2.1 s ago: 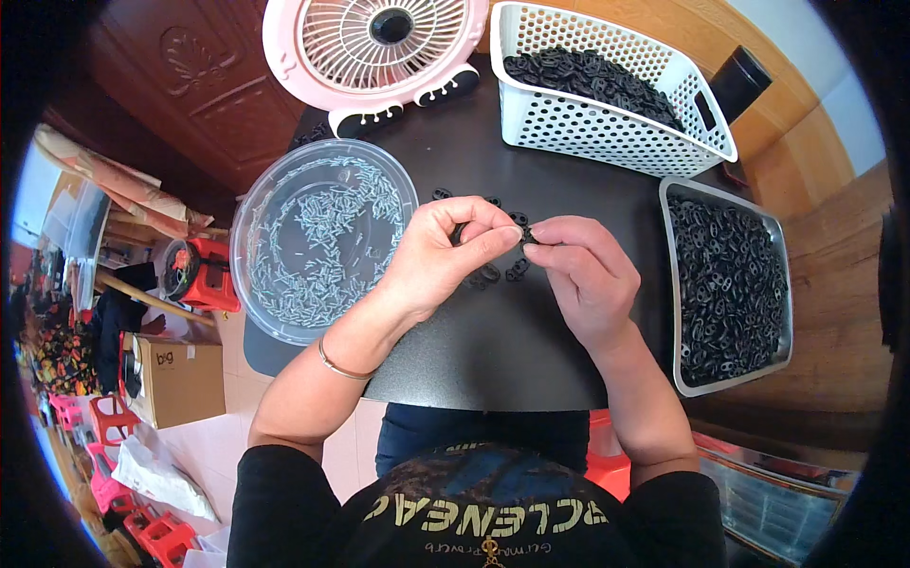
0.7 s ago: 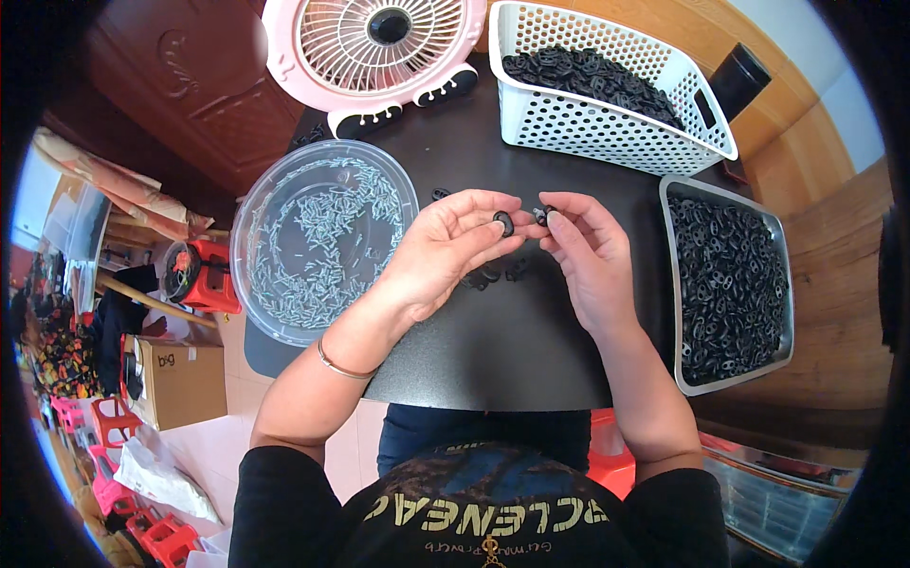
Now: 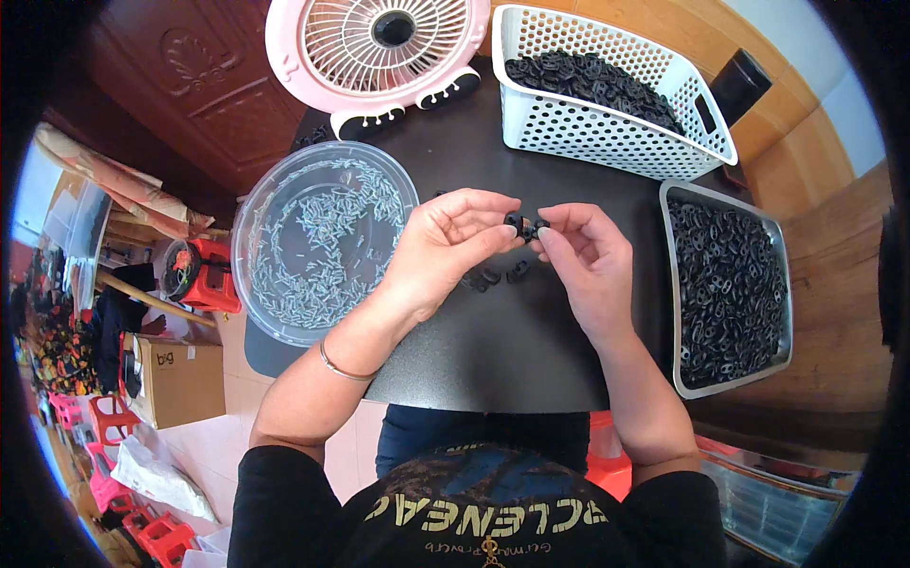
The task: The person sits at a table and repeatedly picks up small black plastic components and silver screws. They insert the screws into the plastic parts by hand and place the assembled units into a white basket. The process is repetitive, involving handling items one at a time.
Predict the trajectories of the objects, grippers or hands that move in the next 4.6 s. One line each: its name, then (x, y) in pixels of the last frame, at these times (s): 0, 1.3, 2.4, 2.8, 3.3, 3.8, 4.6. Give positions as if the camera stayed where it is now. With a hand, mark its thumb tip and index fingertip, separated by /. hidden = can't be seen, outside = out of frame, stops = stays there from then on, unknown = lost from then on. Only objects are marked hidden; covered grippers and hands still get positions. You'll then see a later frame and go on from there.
black oval plastic housing: (515, 224) (525, 227) (527, 232) (526, 229) (524, 241) stops
left hand: (507, 231)/(513, 205) (514, 235)/(515, 220) (513, 243)/(518, 226) (510, 233)/(514, 221) (511, 234)/(509, 221) (508, 239)/(503, 221) (507, 233)/(508, 206)
right hand: (547, 236)/(545, 216) (540, 241)/(546, 221) (537, 249)/(545, 230) (528, 250)/(537, 216) (516, 258)/(521, 220) (513, 262)/(523, 233) (512, 262)/(520, 226)

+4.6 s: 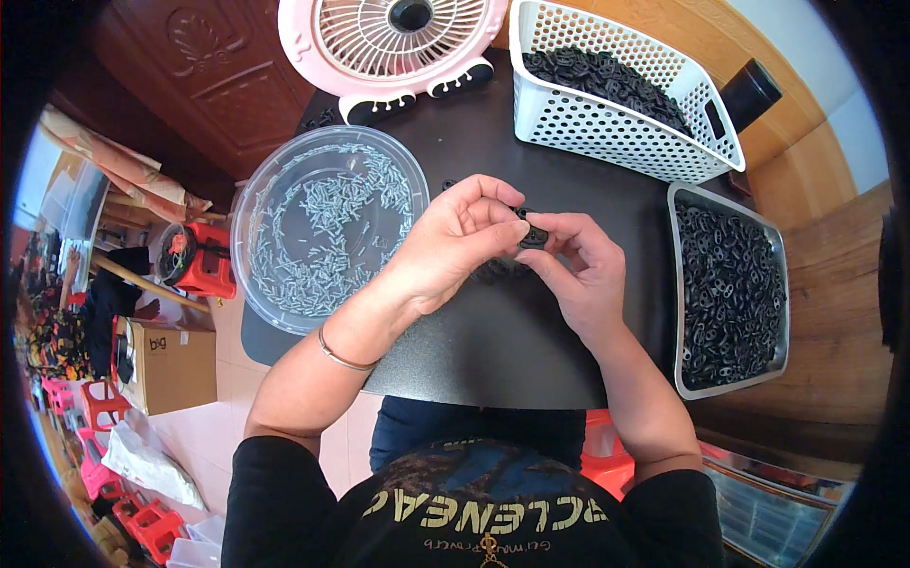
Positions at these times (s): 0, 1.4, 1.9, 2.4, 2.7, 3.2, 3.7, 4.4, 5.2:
black oval plastic housing: (533, 237) (682, 33) hidden hidden hidden hidden hidden hidden hidden
small black plastic insert: hidden (527, 269) (527, 269) (527, 269) (527, 269) (525, 266) (535, 225) (532, 232) (530, 232)
right hand: (521, 255)/(531, 219) (664, 48)/(707, 43) (538, 248)/(534, 227) (548, 238)/(544, 222) (550, 237)/(547, 225) (537, 273)/(533, 255) (547, 235)/(542, 218) (541, 243)/(545, 225) (537, 243)/(541, 228)

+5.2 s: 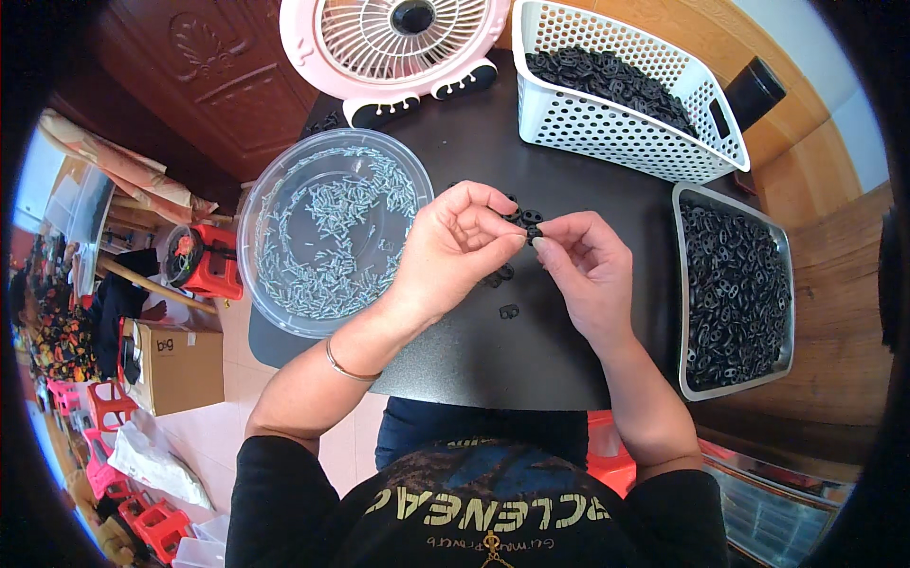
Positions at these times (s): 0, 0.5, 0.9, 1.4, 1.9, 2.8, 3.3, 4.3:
small black plastic insert: (535, 234) (540, 229) (536, 232) (536, 232) (541, 229) (535, 245) (539, 243) (570, 216)
small silver screws: (525, 236) (523, 223) (522, 224) (527, 238) (530, 232) (529, 235) (531, 233) (557, 215)
left hand: (517, 239)/(511, 208) (519, 226)/(519, 218) (520, 225)/(518, 236) (519, 239)/(518, 238) (520, 235)/(522, 230) (521, 234)/(522, 244) (526, 247)/(527, 246) (501, 288)/(511, 260)
right hand: (542, 245)/(545, 231) (544, 238)/(550, 226) (540, 242)/(546, 230) (539, 241)/(543, 229) (545, 240)/(549, 224) (547, 250)/(541, 244) (551, 244)/(544, 232) (561, 225)/(563, 207)

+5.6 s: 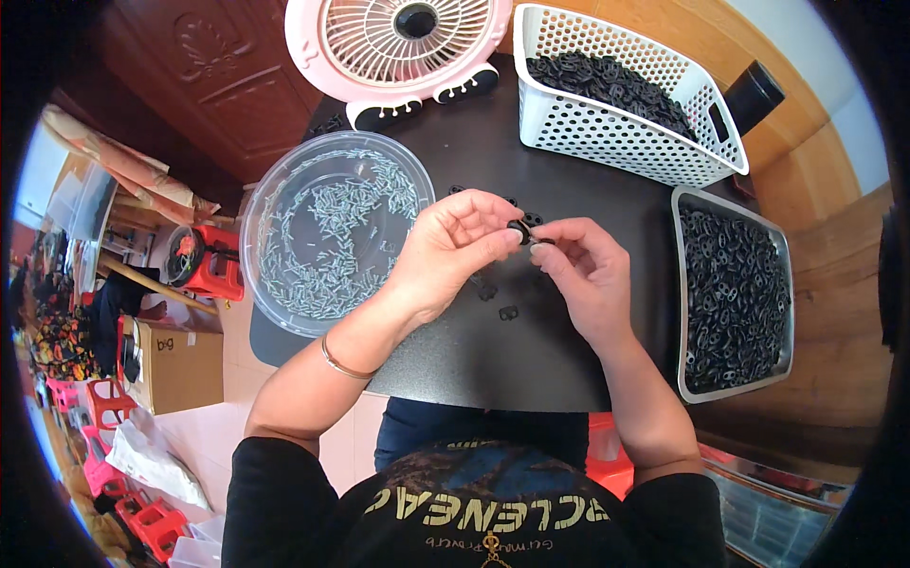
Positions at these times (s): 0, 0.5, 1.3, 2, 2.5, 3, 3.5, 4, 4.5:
black oval plastic housing: (518, 231) (525, 229) (527, 230) (533, 233) (532, 236) (533, 235) (534, 235) (529, 249) (533, 256)
right hand: (539, 252)/(540, 232) (546, 246)/(547, 232) (547, 249)/(545, 233) (545, 250)/(553, 238) (543, 252)/(552, 243) (544, 251)/(554, 243) (543, 251)/(553, 243) (519, 268)/(531, 224) (517, 275)/(525, 244)

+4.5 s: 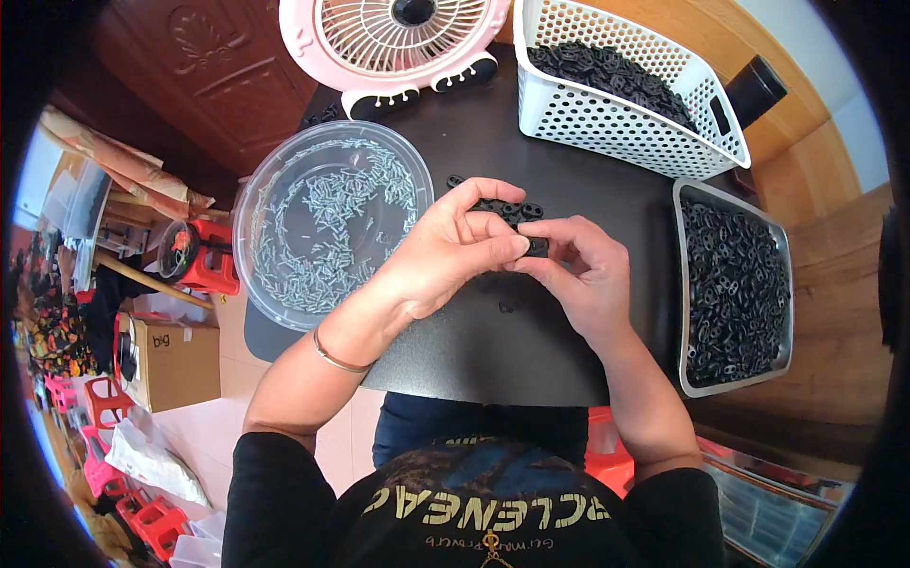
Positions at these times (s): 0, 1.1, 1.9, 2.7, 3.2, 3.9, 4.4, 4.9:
small black plastic insert: hidden (539, 280) (535, 278) (551, 224) (544, 228) (548, 226) (561, 211) (564, 213)
left hand: (519, 243)/(520, 202) (362, 256)/(364, 249) (351, 253)/(346, 243) (527, 228)/(529, 206) (525, 231)/(525, 206) (525, 224)/(525, 221) (549, 369)/(560, 340) (555, 364)/(557, 352)
right hand: (519, 266)/(527, 234) (580, 178)/(581, 148) (541, 271)/(542, 251) (561, 229)/(558, 210) (552, 237)/(550, 220) (555, 235)/(553, 218) (564, 217)/(564, 205) (565, 213)/(565, 202)

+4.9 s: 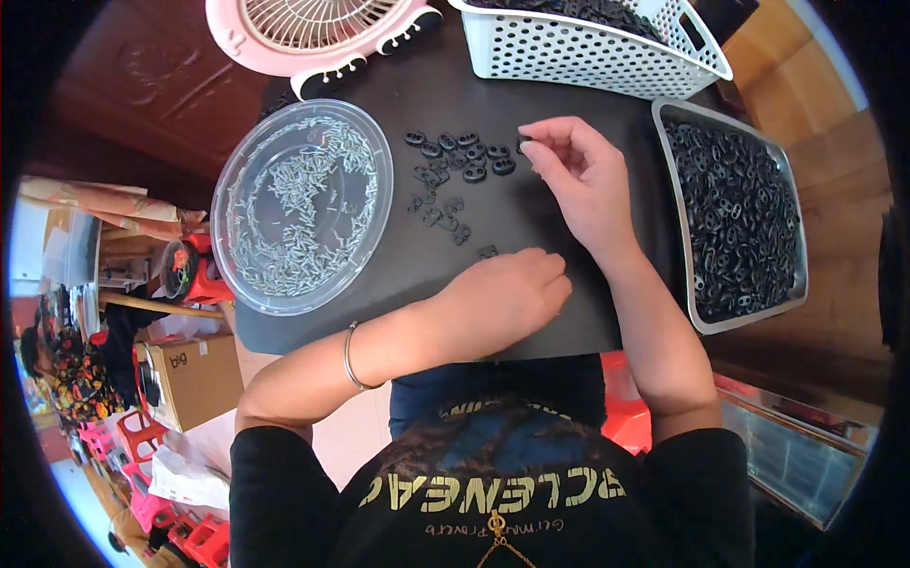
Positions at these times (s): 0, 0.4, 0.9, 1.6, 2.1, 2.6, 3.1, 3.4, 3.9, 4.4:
small black plastic insert: (523, 143) (533, 140) (508, 158) (501, 162) (512, 149) (504, 155) (502, 157) (506, 157) (524, 145) (531, 142)
small silver screws: hidden hidden (500, 162) (498, 169) (488, 150) (490, 156) (495, 165) (499, 166) (517, 148) (522, 147)
left hand: (548, 312)/(548, 298) (496, 163)/(503, 155) (484, 164)/(483, 136) (489, 175)/(487, 134) (482, 150)/(488, 167) (486, 156)/(489, 173) (491, 170)/(487, 172) (484, 171)/(481, 163) (490, 253)/(488, 217) (471, 195)/(468, 163)
right hand: (531, 146)/(529, 134) (541, 151)/(538, 134) (523, 171)/(518, 153) (517, 175)/(513, 161) (524, 164)/(520, 150) (517, 170)/(513, 155) (516, 172)/(512, 157) (519, 169)/(512, 154) (539, 147)/(526, 134) (533, 151)/(531, 137)

